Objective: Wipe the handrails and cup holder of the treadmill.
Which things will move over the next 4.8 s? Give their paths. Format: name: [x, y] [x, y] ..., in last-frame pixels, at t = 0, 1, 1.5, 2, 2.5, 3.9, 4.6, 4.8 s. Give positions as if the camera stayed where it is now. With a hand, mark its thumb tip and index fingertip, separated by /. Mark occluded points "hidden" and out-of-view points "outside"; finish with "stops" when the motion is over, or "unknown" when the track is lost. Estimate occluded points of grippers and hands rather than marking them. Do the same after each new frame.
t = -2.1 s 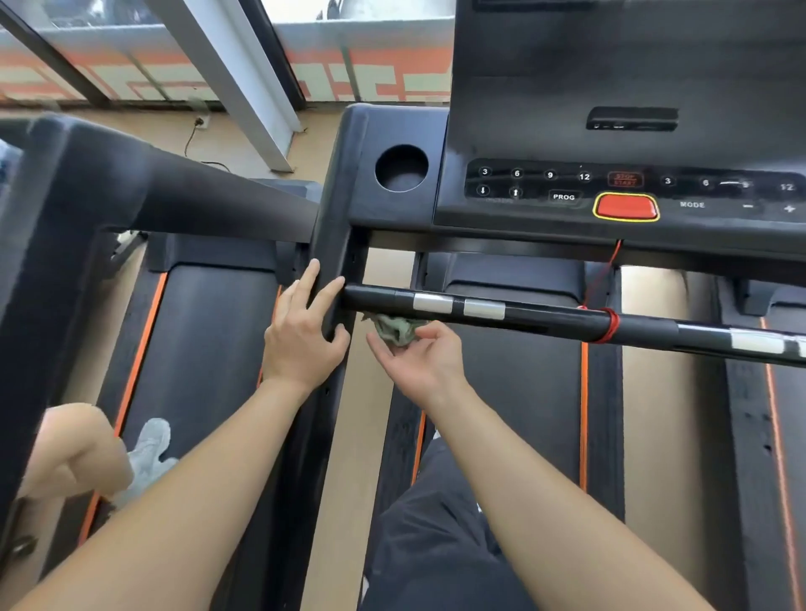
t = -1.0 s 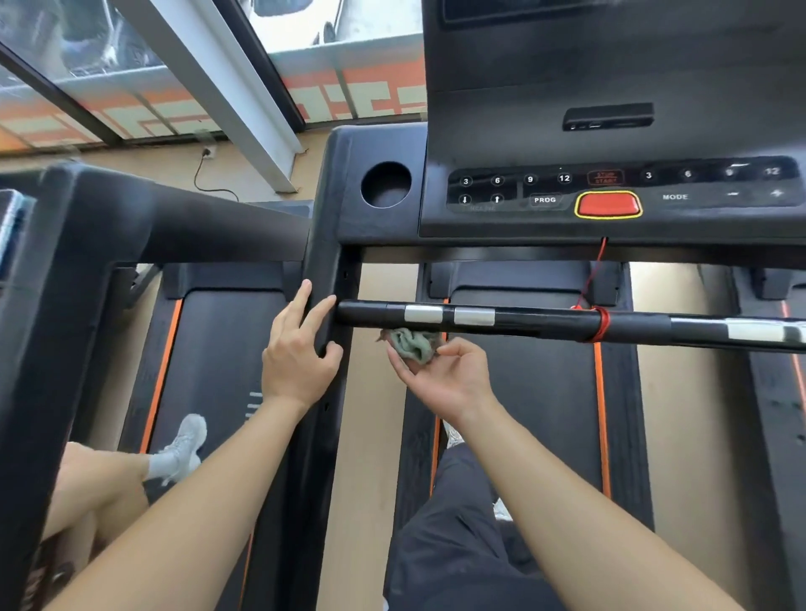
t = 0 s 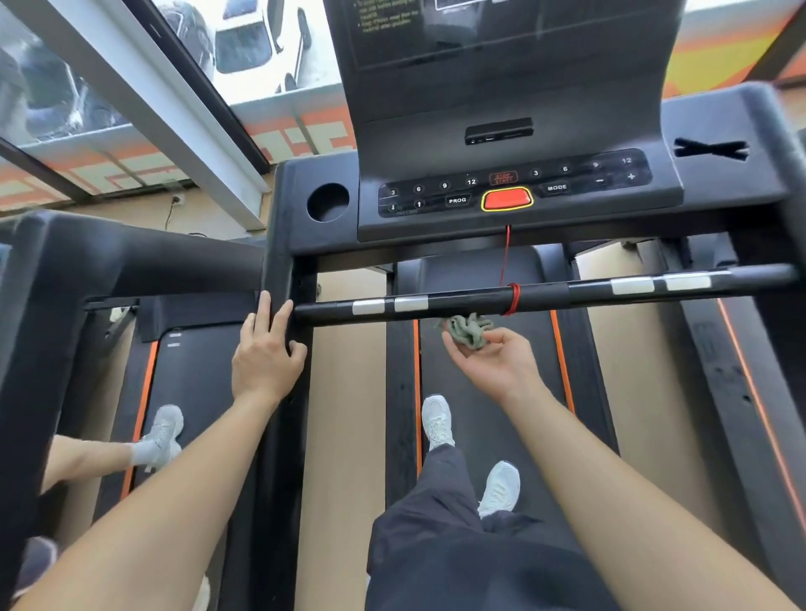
green cleaning cloth: [469, 331] [420, 289] [514, 328] [569, 282] [577, 284] [599, 257] [575, 293] [574, 289]
left hand: [292, 349]/[287, 308] [392, 314]/[374, 295] [401, 311]/[387, 295] [533, 307]/[533, 278] [508, 308]/[510, 287] [625, 207]/[634, 211] [521, 276]/[518, 281] [552, 261]/[559, 264]
right hand: [476, 343]/[463, 326] [437, 330]/[418, 307] [532, 350]/[514, 327] [559, 311]/[556, 289] [590, 309]/[574, 287] [586, 264]/[613, 276] [549, 344]/[556, 340] [580, 317]/[580, 321]

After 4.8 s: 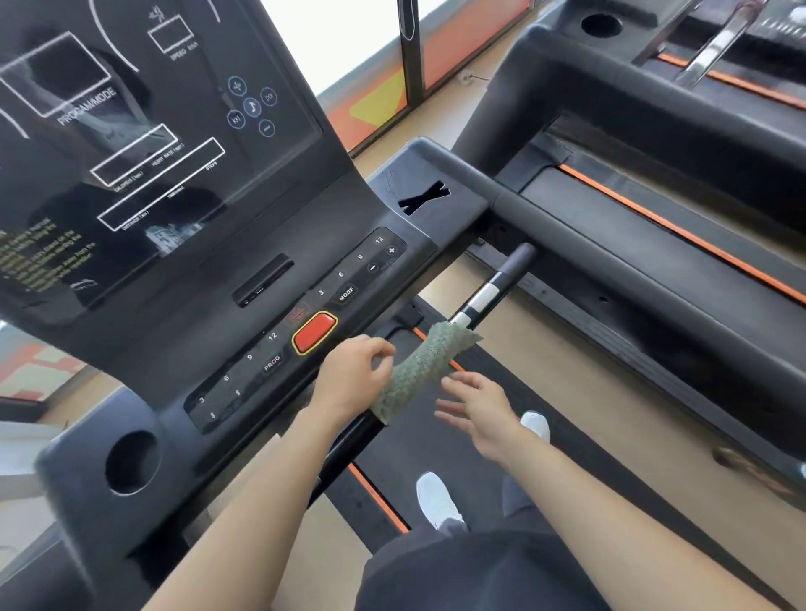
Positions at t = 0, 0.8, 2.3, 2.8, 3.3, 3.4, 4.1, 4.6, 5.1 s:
green cleaning cloth: [422, 367] [471, 318] [417, 365] [481, 368] [425, 395] [435, 386] [445, 374] [520, 292] [527, 283]
left hand: [388, 359]/[396, 355] [460, 322]/[460, 303] [409, 354]/[412, 350] [451, 381]/[452, 373] [394, 391]/[397, 371] [394, 391]/[396, 371] [397, 387]/[399, 367] [428, 347]/[412, 337] [454, 333]/[444, 328]
right hand: [443, 382]/[445, 381] [483, 315]/[464, 320] [446, 369]/[432, 377] [485, 374]/[474, 367] [430, 372]/[410, 381] [439, 363]/[421, 371] [447, 360]/[432, 364] [523, 290]/[510, 289] [531, 278]/[524, 274]

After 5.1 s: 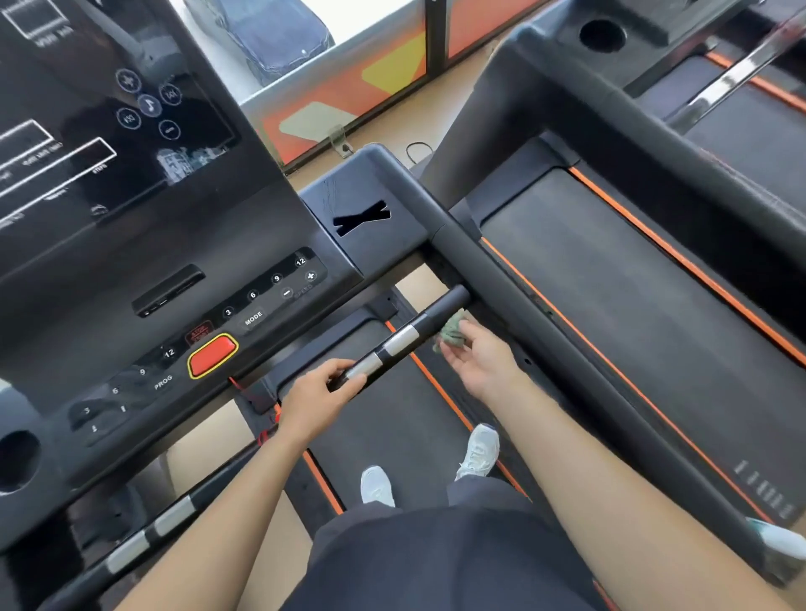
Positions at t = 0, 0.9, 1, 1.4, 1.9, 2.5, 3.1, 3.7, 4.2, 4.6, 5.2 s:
green cleaning cloth: [453, 329] [422, 323] [435, 308] [424, 259] [395, 201] [381, 174] [369, 186] [379, 225] [337, 171] [344, 185] [392, 246]
left hand: [361, 375]/[356, 364] [421, 331]/[428, 303] [427, 309]/[433, 295] [414, 270]/[413, 265] [360, 187]/[355, 191] [396, 192]/[385, 172] [386, 216]/[366, 187] [328, 252]/[298, 220] [329, 257]/[293, 226] stops
right hand: [457, 326]/[453, 318] [441, 343]/[421, 318] [454, 323]/[433, 291] [448, 260]/[449, 252] [434, 211]/[421, 179] [404, 202]/[405, 177] [398, 218]/[390, 186] [369, 254]/[359, 234] [308, 190]/[298, 173] [327, 222]/[313, 198] [389, 279]/[371, 264]

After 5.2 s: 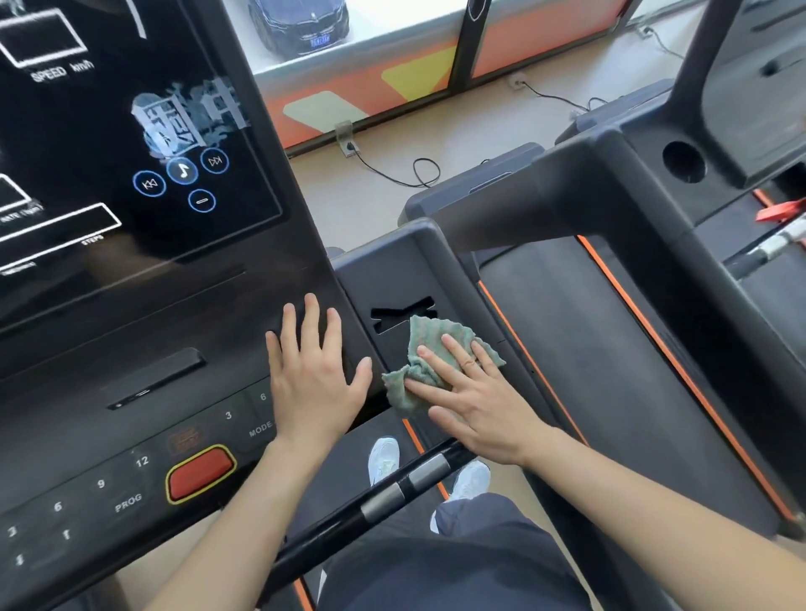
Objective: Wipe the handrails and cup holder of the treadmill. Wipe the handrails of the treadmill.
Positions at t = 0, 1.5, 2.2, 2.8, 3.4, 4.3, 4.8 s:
green cleaning cloth: [438, 362] [565, 480] outside outside outside outside outside
left hand: [361, 361]/[325, 317] [538, 488]/[577, 456] outside outside outside outside outside
right hand: [432, 405]/[409, 375] [564, 504]/[599, 456] outside outside outside outside outside

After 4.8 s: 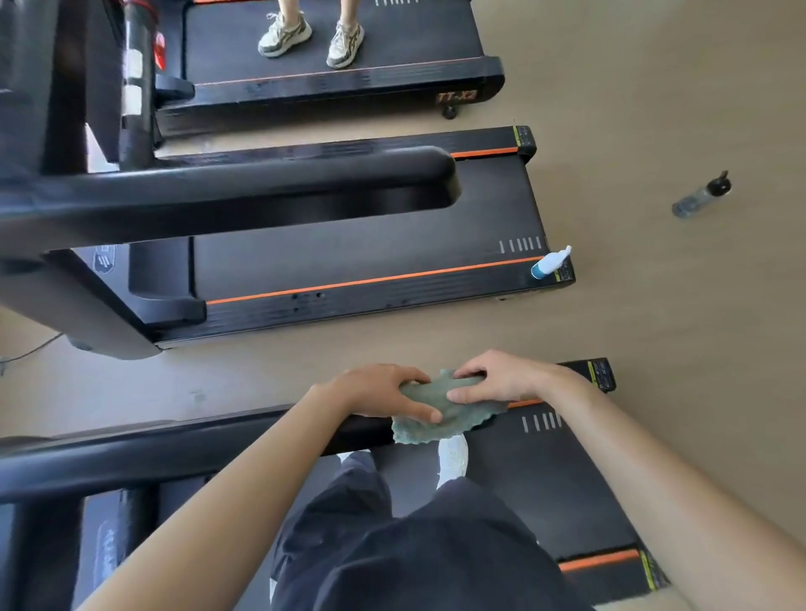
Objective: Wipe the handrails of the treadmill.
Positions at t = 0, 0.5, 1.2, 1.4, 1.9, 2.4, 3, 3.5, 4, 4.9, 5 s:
green cleaning cloth: [441, 408] [360, 420] [174, 447] [129, 451] [34, 468] [168, 449] [413, 412] [475, 405] [377, 428] [245, 499] [231, 482]
left hand: [441, 418]/[429, 381] [347, 432]/[350, 393] [149, 457]/[161, 418] [96, 434]/[111, 425] [9, 463]/[16, 441] [143, 462]/[143, 427] [408, 440]/[378, 391] [475, 429]/[456, 397] [356, 458]/[355, 451] [235, 519]/[222, 508] [227, 498]/[208, 487]
right hand: [447, 396]/[452, 387] [353, 412]/[364, 402] [148, 442]/[191, 420] [120, 442]/[144, 429] [30, 464]/[55, 454] [178, 458]/[192, 417] [438, 428]/[418, 379] [499, 429]/[482, 377] [423, 440]/[401, 407] [354, 456]/[316, 409] [355, 455]/[312, 409]

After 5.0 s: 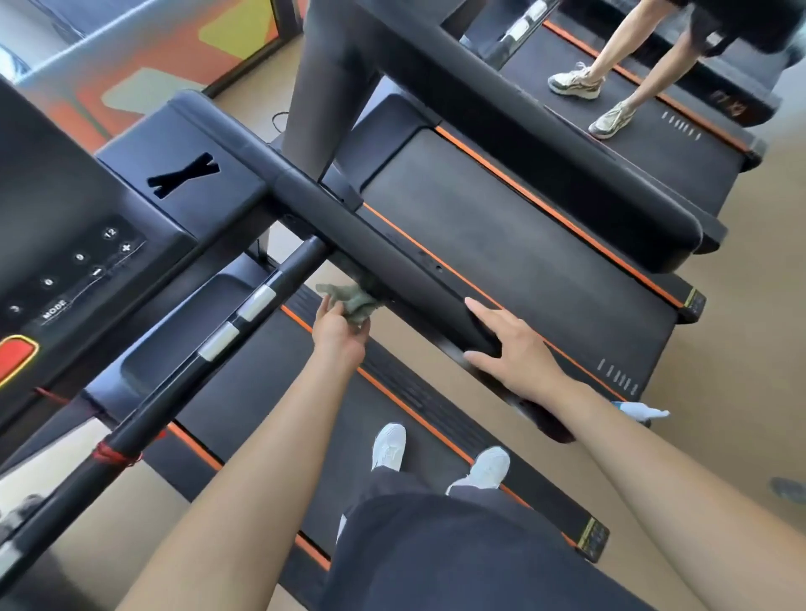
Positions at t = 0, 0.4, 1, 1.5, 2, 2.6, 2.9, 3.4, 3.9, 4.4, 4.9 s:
green cleaning cloth: [351, 301] [388, 317] [507, 416] [565, 454] [726, 460] [805, 345] [766, 277] [686, 219] [675, 217] [627, 183] [569, 135]
left hand: [342, 308]/[336, 291] [384, 322]/[382, 299] [496, 414]/[506, 395] [550, 438]/[564, 439] [725, 459]/[722, 436] outside/[801, 329] [745, 264]/[746, 266] [647, 201]/[645, 195] [672, 224]/[648, 207] [618, 176]/[583, 179] [575, 130]/[546, 142]
right hand: [467, 355]/[470, 299] [498, 364]/[493, 316] [562, 408]/[566, 380] [586, 429]/[582, 396] [745, 472]/[746, 450] [802, 325]/[805, 337] [778, 258]/[781, 257] [690, 186]/[681, 186] [689, 222]/[658, 195] [634, 181]/[602, 153] [575, 132]/[542, 108]

